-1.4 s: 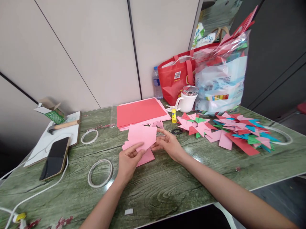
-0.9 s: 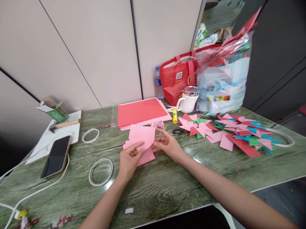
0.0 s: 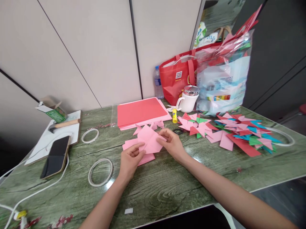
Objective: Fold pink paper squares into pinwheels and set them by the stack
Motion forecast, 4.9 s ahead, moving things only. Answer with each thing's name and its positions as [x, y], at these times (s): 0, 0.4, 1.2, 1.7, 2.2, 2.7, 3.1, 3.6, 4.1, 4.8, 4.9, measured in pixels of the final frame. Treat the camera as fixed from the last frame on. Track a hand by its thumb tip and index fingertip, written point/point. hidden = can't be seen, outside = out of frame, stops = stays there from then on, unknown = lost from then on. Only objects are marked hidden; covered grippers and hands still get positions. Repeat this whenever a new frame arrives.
left hand: [147, 151]/[144, 143] [142, 147]/[138, 138] [140, 146]/[137, 136] [139, 146]/[136, 136] [145, 149]/[144, 139] [151, 153]/[145, 138] [152, 154]/[147, 140] [147, 150]/[147, 142] [151, 154]/[148, 142] [150, 154]/[148, 145] [150, 154]/[148, 145]
right hand: [157, 140]/[158, 136] [155, 145]/[151, 138] [151, 155]/[146, 150] [149, 157]/[149, 155] [150, 149]/[154, 145] [150, 147]/[154, 144] [150, 147]/[155, 145] [151, 147]/[153, 146] [151, 146]/[154, 146] [149, 151]/[151, 145] [149, 152]/[150, 145]

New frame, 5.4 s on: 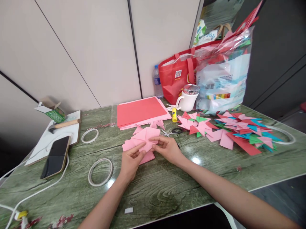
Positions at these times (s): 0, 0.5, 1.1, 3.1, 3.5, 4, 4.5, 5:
pink origami paper: [146, 139] [146, 139] [151, 146] [146, 141] stops
left hand: [148, 151]/[146, 142] [148, 151]/[146, 142] [142, 152]/[148, 150] [144, 149]/[142, 140] [149, 152]/[145, 139] [149, 152]/[146, 140] [150, 153]/[146, 140] [150, 153]/[149, 148]
right hand: [152, 146]/[149, 141] [156, 144]/[150, 137] [156, 137]/[158, 137] [149, 151]/[154, 146] [149, 150]/[154, 146] [149, 149]/[153, 148] stops

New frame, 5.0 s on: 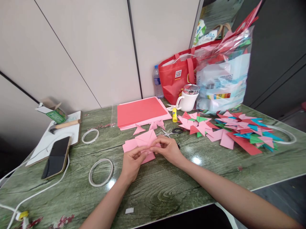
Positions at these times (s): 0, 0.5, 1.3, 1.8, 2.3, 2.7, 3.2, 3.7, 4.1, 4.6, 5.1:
pink origami paper: [147, 140] [147, 141] [144, 139] [144, 139] [148, 146] [148, 145] [143, 147] [150, 156] [149, 146] [149, 154] [146, 145]
left hand: [150, 153]/[150, 148] [150, 153]/[148, 145] [146, 151]/[144, 141] [145, 150]/[143, 141] [148, 150]/[147, 141] [143, 146]/[140, 137] [139, 144]/[132, 137] [146, 148]/[137, 137] [146, 148]/[146, 151] [144, 149]/[145, 153] [141, 148]/[141, 142]
right hand: [150, 148]/[152, 148] [149, 149]/[152, 149] [153, 146]/[149, 143] [156, 147]/[148, 143] [154, 141]/[153, 139] [153, 143]/[152, 140] [149, 150]/[150, 149] [150, 148]/[148, 146] [153, 142]/[154, 138] [151, 145]/[149, 144] [157, 143]/[155, 144]

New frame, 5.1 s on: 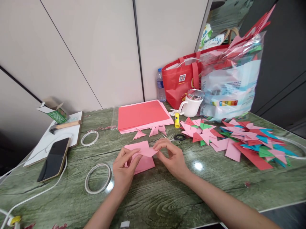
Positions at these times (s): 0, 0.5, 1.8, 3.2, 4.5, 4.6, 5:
pink origami paper: [146, 153] [144, 148] [143, 146] [147, 150] stops
left hand: [141, 156]/[141, 149] [139, 157]/[144, 151] [145, 157]/[133, 140] [148, 158]/[145, 151] [150, 161]/[145, 149] [149, 161]/[144, 148] [147, 158]/[145, 153]
right hand: [158, 152]/[156, 152] [152, 156]/[150, 153] [150, 156]/[156, 153] [148, 158]/[150, 151] [149, 161]/[148, 149] [148, 162]/[148, 149] [148, 161]/[149, 152]

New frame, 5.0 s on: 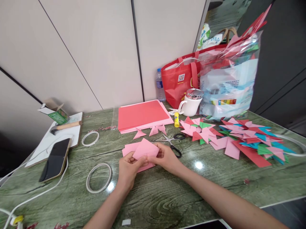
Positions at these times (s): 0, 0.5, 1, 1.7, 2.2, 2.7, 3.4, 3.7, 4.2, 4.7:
pink origami paper: [146, 149] [144, 149] [146, 150] [147, 150] [147, 155] [149, 154] [149, 161] [145, 158] [146, 158] [148, 152]
left hand: [147, 157]/[145, 152] [146, 156]/[143, 150] [147, 157]/[143, 149] [145, 154]/[142, 147] [142, 152]/[143, 151] [145, 155]/[147, 150] [152, 159]/[153, 164] [146, 154]/[148, 159] [149, 155]/[145, 160] [148, 157]/[146, 150]
right hand: [148, 160]/[149, 151] [148, 160]/[149, 152] [150, 159]/[150, 150] [151, 156]/[151, 148] [149, 161]/[150, 153] [150, 158]/[152, 145] [149, 154]/[151, 154] [148, 158]/[148, 151] [149, 158]/[151, 154] [150, 155]/[150, 149]

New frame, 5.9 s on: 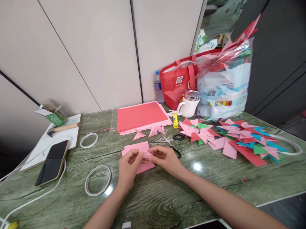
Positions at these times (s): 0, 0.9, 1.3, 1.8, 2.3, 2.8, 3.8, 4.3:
pink origami paper: [145, 155] [145, 154] [145, 159] [148, 158] [150, 161] [148, 160] [155, 135] [151, 124]
left hand: [145, 153]/[145, 153] [148, 156]/[148, 154] [148, 158]/[148, 160] [149, 156]/[148, 163] [155, 161]/[152, 169] [146, 153]/[147, 166] [152, 181]/[154, 196] unknown
right hand: [149, 159]/[148, 154] [148, 157]/[148, 157] [148, 160]/[151, 163] [149, 156]/[151, 156] [149, 156]/[154, 162] [149, 154]/[153, 160] [156, 142]/[156, 150] [152, 149]/[149, 141]

